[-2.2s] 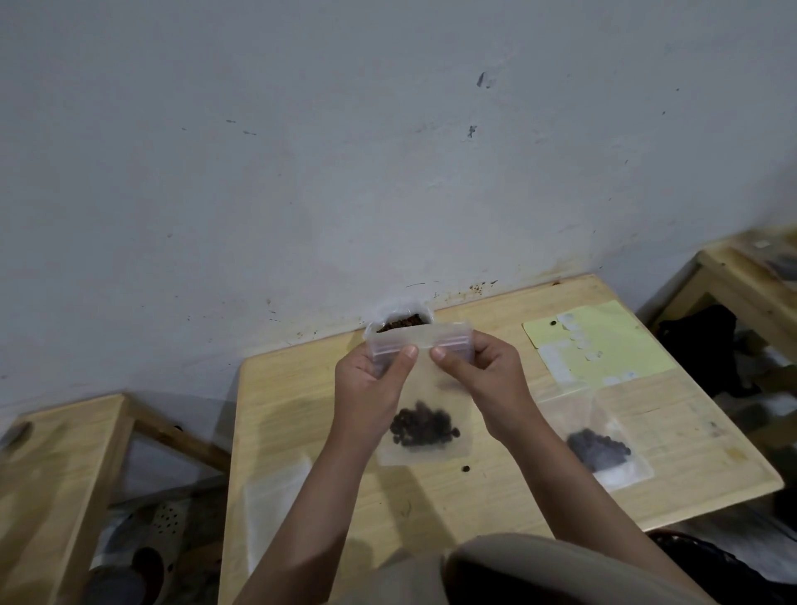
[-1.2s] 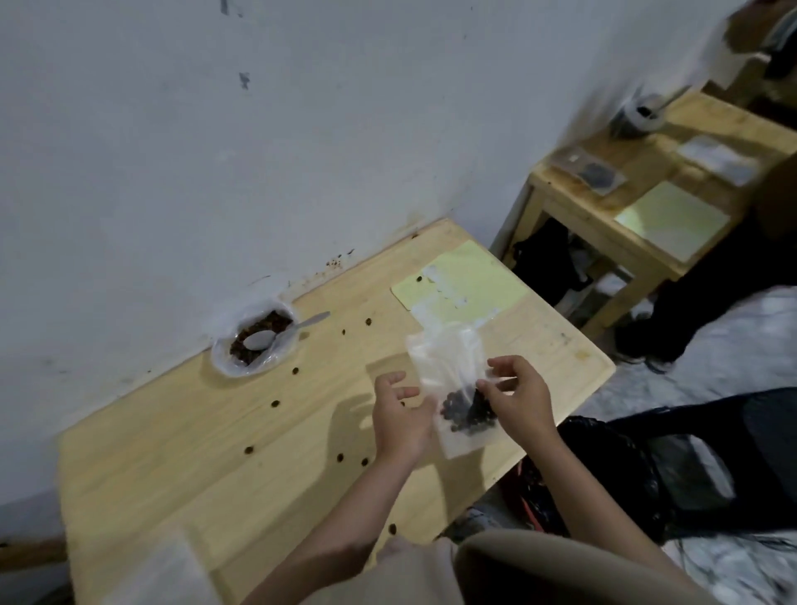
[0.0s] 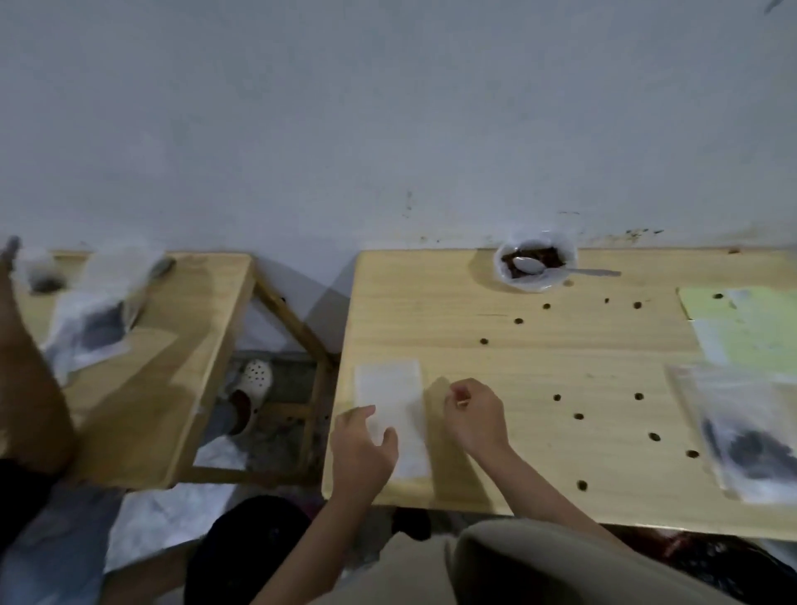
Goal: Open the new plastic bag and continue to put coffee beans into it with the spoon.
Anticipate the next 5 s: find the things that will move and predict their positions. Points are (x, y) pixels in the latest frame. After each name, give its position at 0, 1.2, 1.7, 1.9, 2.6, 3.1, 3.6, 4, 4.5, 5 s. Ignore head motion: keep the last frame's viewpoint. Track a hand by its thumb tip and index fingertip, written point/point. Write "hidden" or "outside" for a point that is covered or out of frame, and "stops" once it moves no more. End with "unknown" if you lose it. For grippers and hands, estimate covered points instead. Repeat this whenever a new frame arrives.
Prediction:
translucent plastic zip bag: (392, 417) (396, 410) (481, 354) (511, 331) (545, 293) (539, 294) (536, 294) (536, 298) (546, 297) (550, 290)
left hand: (392, 432)/(373, 412) (379, 410)/(363, 384) (458, 334)/(472, 324) (492, 311)/(500, 297) (540, 293)/(538, 281) (542, 287)/(547, 266) (527, 283)/(535, 272) (532, 281)/(534, 277) (552, 294)/(558, 290) (562, 339)/(508, 245)
right hand: (450, 394)/(449, 398) (421, 388)/(423, 388) (511, 329)/(511, 329) (539, 307)/(543, 312) (543, 311)/(554, 305) (556, 299)/(551, 283) (545, 297)/(545, 290) (548, 296)/(547, 292) (562, 293)/(558, 285) (581, 292)/(593, 270)

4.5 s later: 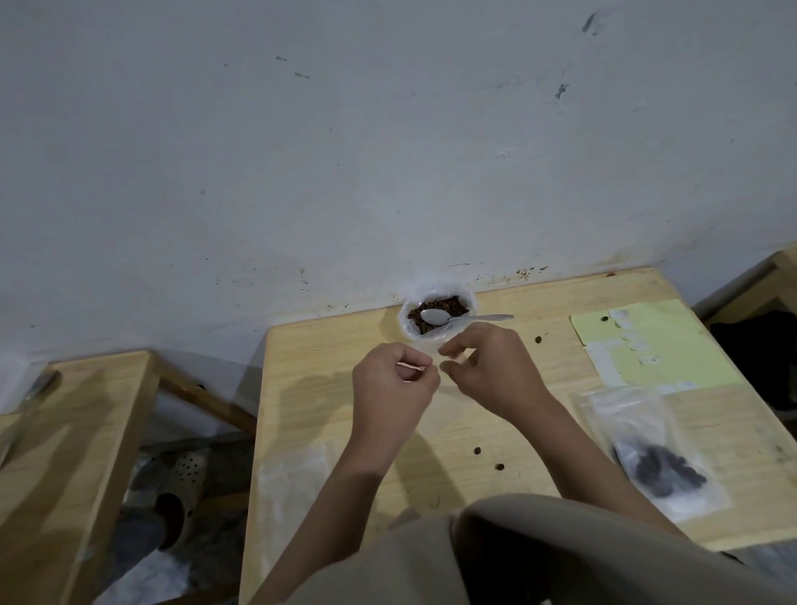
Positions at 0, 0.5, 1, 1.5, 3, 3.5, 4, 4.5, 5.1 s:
translucent plastic zip bag: (430, 367) (433, 359) (432, 370) (430, 370) (432, 375) (425, 360) (408, 358) (405, 359) (400, 360)
left hand: (432, 365)/(432, 364) (451, 406)/(389, 318) (438, 413)/(390, 341) (433, 418)/(380, 348) (424, 378)/(401, 343) (465, 378)/(411, 322) (437, 365)/(394, 321) (433, 363)/(390, 319) (428, 362)/(389, 319)
right hand: (444, 360)/(439, 352) (457, 359)/(462, 338) (465, 359)/(465, 342) (449, 359)/(453, 354) (446, 337)/(456, 342) (438, 345)/(442, 338) (484, 314)/(498, 314) (479, 313)/(472, 307) (497, 317)/(483, 317)

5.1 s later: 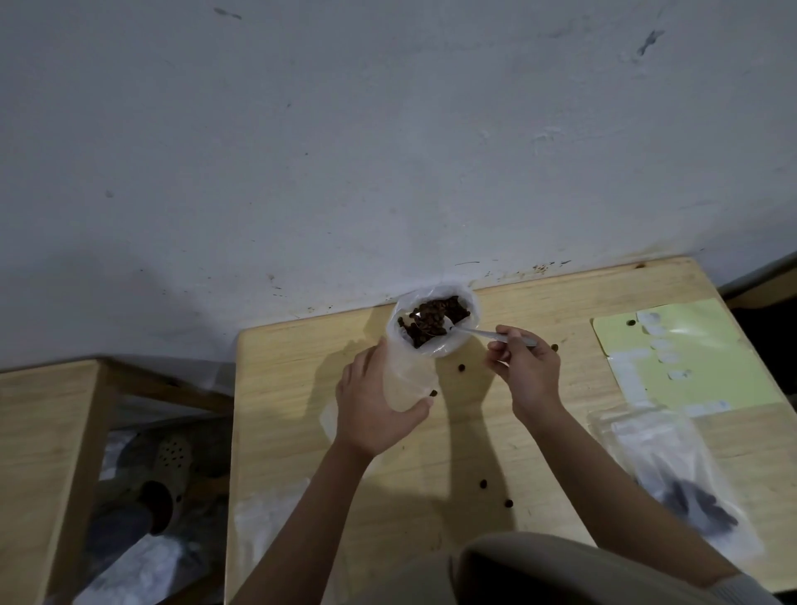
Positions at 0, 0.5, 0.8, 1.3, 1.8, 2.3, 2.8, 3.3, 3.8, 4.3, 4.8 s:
translucent plastic zip bag: (396, 390) (398, 390) (400, 389) (408, 376) (400, 377) (397, 383) (408, 377) (403, 383) (396, 378) (410, 380) (429, 415)
metal spoon: (471, 331) (483, 336) (487, 314) (477, 317) (470, 324) (482, 321) (460, 333) (467, 332) (475, 337) (471, 325) (469, 332)
left hand: (430, 398)/(382, 335) (434, 392)/(388, 324) (437, 393)/(385, 331) (444, 383)/(397, 326) (434, 383)/(384, 324) (435, 384)/(388, 324) (444, 386)/(399, 328) (439, 391)/(392, 332) (434, 376)/(384, 318) (438, 382)/(378, 320) (455, 381)/(378, 321)
right hand: (512, 332)/(495, 332) (533, 331)/(514, 332) (513, 324)/(502, 312) (504, 331)/(492, 324) (511, 330)/(495, 328) (525, 326)/(507, 320) (487, 337)/(472, 333) (501, 338)/(487, 334) (517, 330)/(499, 333) (499, 324)/(489, 322) (475, 368)/(467, 368)

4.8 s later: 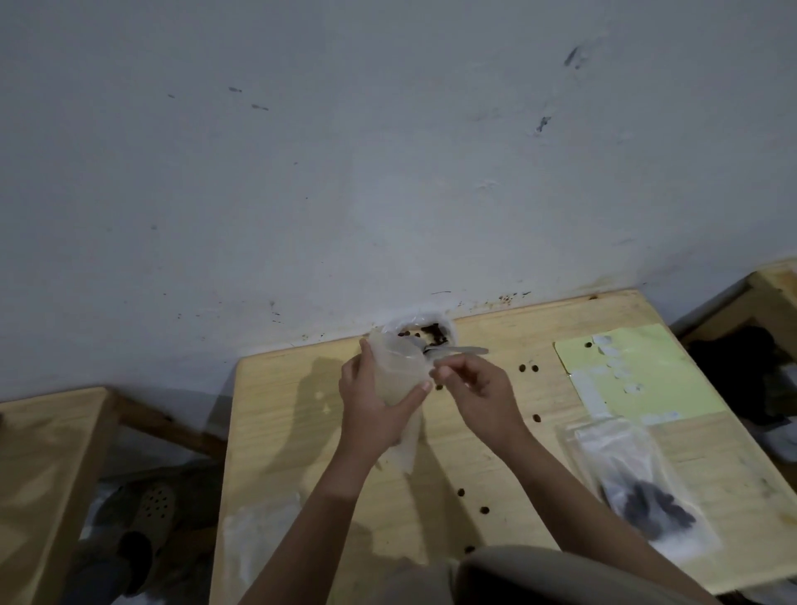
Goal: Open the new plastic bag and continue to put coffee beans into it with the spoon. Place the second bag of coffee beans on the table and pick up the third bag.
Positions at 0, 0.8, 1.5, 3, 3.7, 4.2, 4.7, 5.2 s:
translucent plastic zip bag: (400, 394) (479, 439) (536, 451) (615, 485) (645, 489) stops
translucent plastic zip bag: (259, 546) (259, 546) (259, 546) (259, 546) (259, 546) (279, 570) (267, 550) (322, 477)
left hand: (427, 382)/(363, 335) (450, 392)/(447, 406) (524, 410)/(515, 419) (589, 431)/(578, 408) (278, 556)/(250, 538) (271, 592)/(245, 551) (237, 557)/(223, 523) (282, 453)/(296, 419)
right hand: (443, 369)/(436, 368) (530, 407)/(534, 422) (568, 425)/(570, 423) (654, 465)/(657, 454) (341, 519)/(336, 506) (295, 537)/(312, 513) (301, 515)/(297, 518) (355, 436)/(352, 449)

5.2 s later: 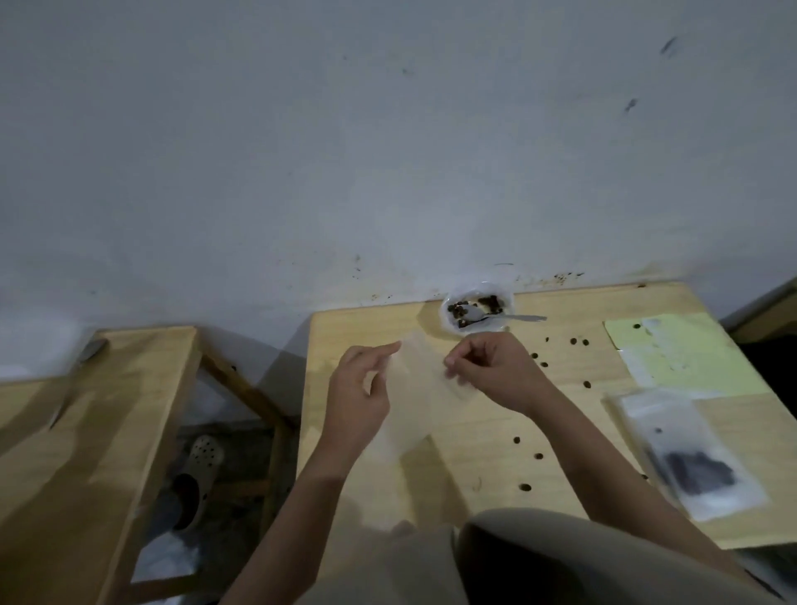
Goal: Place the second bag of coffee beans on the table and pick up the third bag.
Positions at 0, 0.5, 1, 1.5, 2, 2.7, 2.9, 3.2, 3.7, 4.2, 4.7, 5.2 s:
translucent plastic zip bag: (416, 393) (471, 336) (469, 338) (455, 337) (451, 361) (454, 347) (463, 347) (458, 356) (448, 358) (453, 365) (456, 361) (467, 350)
left hand: (381, 371)/(399, 341) (474, 316)/(463, 313) (462, 326)/(451, 315) (454, 337)/(459, 323) (457, 343)/(461, 335) (480, 357)/(475, 352) (475, 392)/(437, 331) (462, 402)/(412, 320) (441, 398)/(395, 338) (466, 408)/(407, 334) (477, 385)/(437, 332) (497, 364)/(455, 321)
right hand: (449, 359)/(447, 368) (476, 334)/(480, 341) (479, 330)/(480, 339) (471, 347)/(470, 348) (479, 344)/(481, 350) (482, 347)/(474, 341) (486, 344)/(494, 344) (471, 364)/(490, 350) (476, 362)/(487, 348) (474, 353)/(480, 345) (474, 335)/(489, 341) (520, 308)/(514, 311)

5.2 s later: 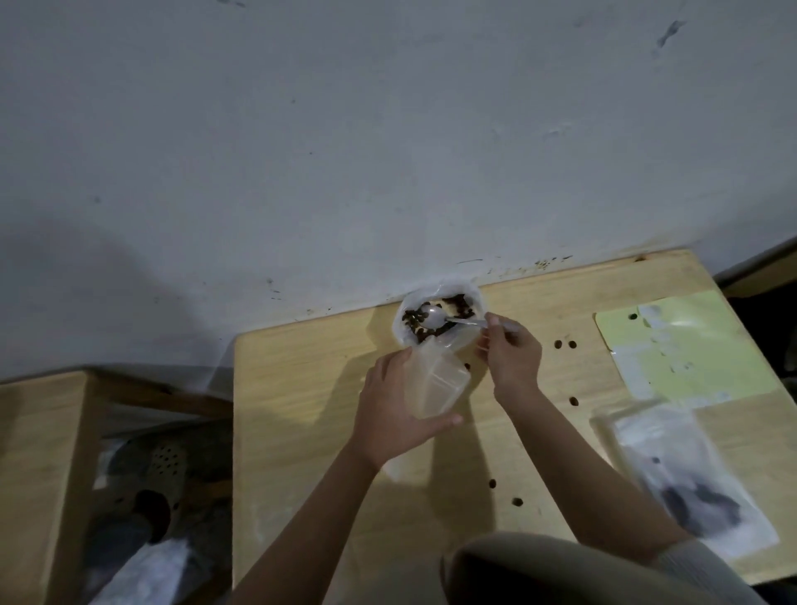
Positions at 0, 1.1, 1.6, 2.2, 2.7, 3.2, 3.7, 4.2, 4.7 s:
translucent plastic zip bag: (426, 393) (439, 392) (435, 403) (420, 397) (425, 394) (440, 381) (425, 392) (420, 398) (427, 389)
metal spoon: (467, 321) (485, 330) (493, 322) (499, 339) (503, 329) (483, 329) (496, 328) (496, 333) (461, 333)
left hand: (463, 417)/(411, 346) (486, 412)/(422, 339) (478, 426)/(414, 341) (460, 422)/(391, 339) (464, 422)/(406, 344) (480, 409)/(426, 330) (464, 420)/(405, 341) (459, 424)/(401, 346) (459, 417)/(410, 337)
right hand: (493, 318)/(485, 319) (512, 324)/(502, 325) (533, 318)/(519, 317) (540, 325)/(526, 326) (514, 336)/(508, 324) (506, 330)/(493, 329) (535, 328)/(524, 328) (533, 333)/(522, 329) (490, 339)/(478, 338)

